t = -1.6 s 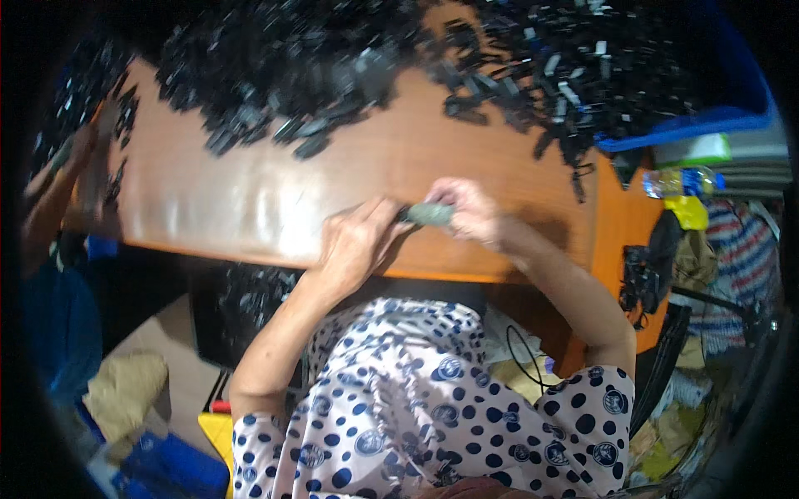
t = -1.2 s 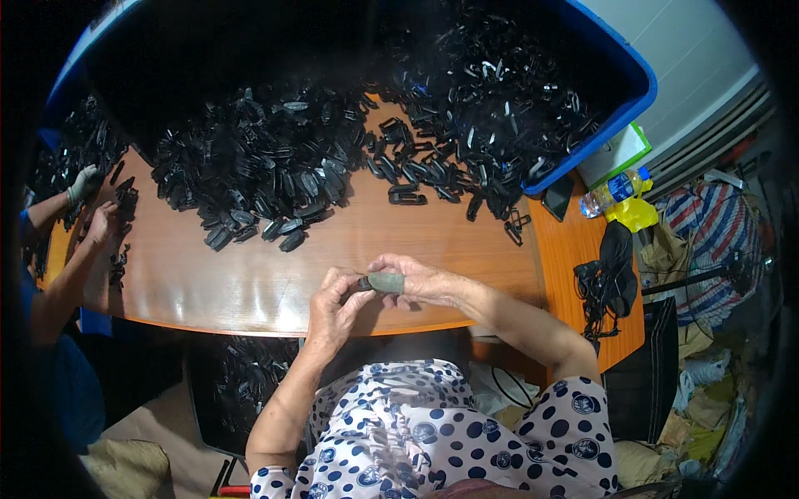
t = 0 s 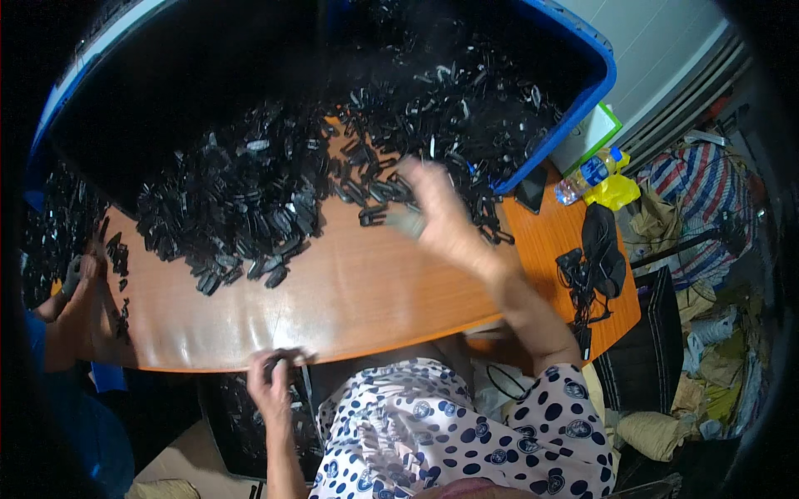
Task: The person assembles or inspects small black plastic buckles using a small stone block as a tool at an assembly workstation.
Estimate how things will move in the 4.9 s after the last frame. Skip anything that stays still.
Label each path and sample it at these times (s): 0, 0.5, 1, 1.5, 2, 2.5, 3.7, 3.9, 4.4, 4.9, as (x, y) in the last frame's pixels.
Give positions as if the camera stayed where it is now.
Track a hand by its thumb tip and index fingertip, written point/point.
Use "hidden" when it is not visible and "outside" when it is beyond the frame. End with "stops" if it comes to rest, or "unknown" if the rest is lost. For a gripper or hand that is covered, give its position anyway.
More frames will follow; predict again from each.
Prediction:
pile of black buckle frames: (449, 125) (438, 112) (437, 115) (441, 119) (430, 125) (432, 134) stops
left hand: (280, 362)/(280, 356) (259, 385)/(264, 391) (275, 376)/(272, 373) (279, 367)/(276, 363) (272, 371)/(271, 370) (259, 383)/(256, 382) (387, 387)/(390, 376) (395, 379)/(393, 372) (393, 385)/(397, 367) (398, 379)/(402, 368)
right hand: (388, 217)/(402, 164) (487, 43)/(520, 23) (451, 58)/(463, 34) (436, 99)/(437, 75) (431, 155)/(428, 129) (491, 218)/(506, 190) (464, 202)/(468, 182) stops

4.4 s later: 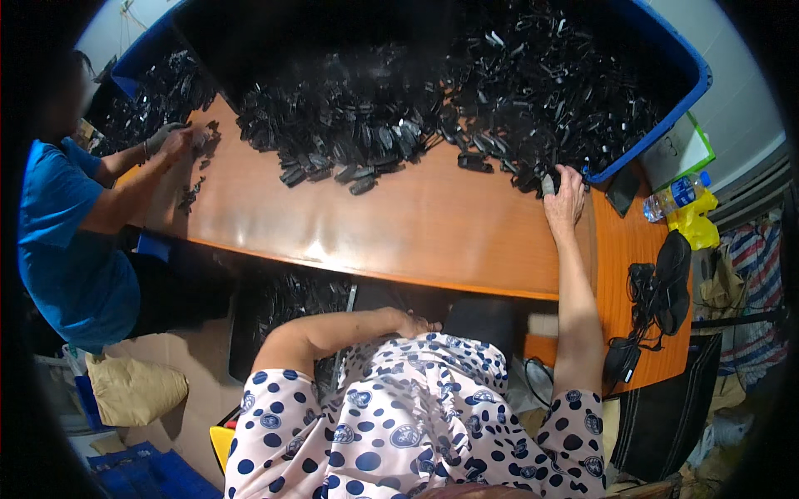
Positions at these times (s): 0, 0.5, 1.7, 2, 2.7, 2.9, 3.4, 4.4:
black plastic buckle body: hidden hidden hidden hidden (395, 205) (426, 199) (441, 206) (437, 236)
black plastic buckle frame: hidden hidden hidden hidden (485, 184) (483, 182) (462, 207) (465, 229)
left hand: (428, 348)/(438, 334) (436, 342)/(443, 335) (395, 334)/(394, 330) (358, 264)/(354, 258) (396, 212)/(389, 199) (435, 205)/(431, 188) (455, 204)/(453, 201) (439, 243)/(438, 227)
right hand: (552, 184)/(559, 165) (549, 186)/(559, 169) (498, 191)/(489, 172) (494, 174)/(492, 164) (498, 182)/(495, 178) (499, 180)/(497, 177) (467, 216)/(467, 204) (472, 234)/(468, 225)

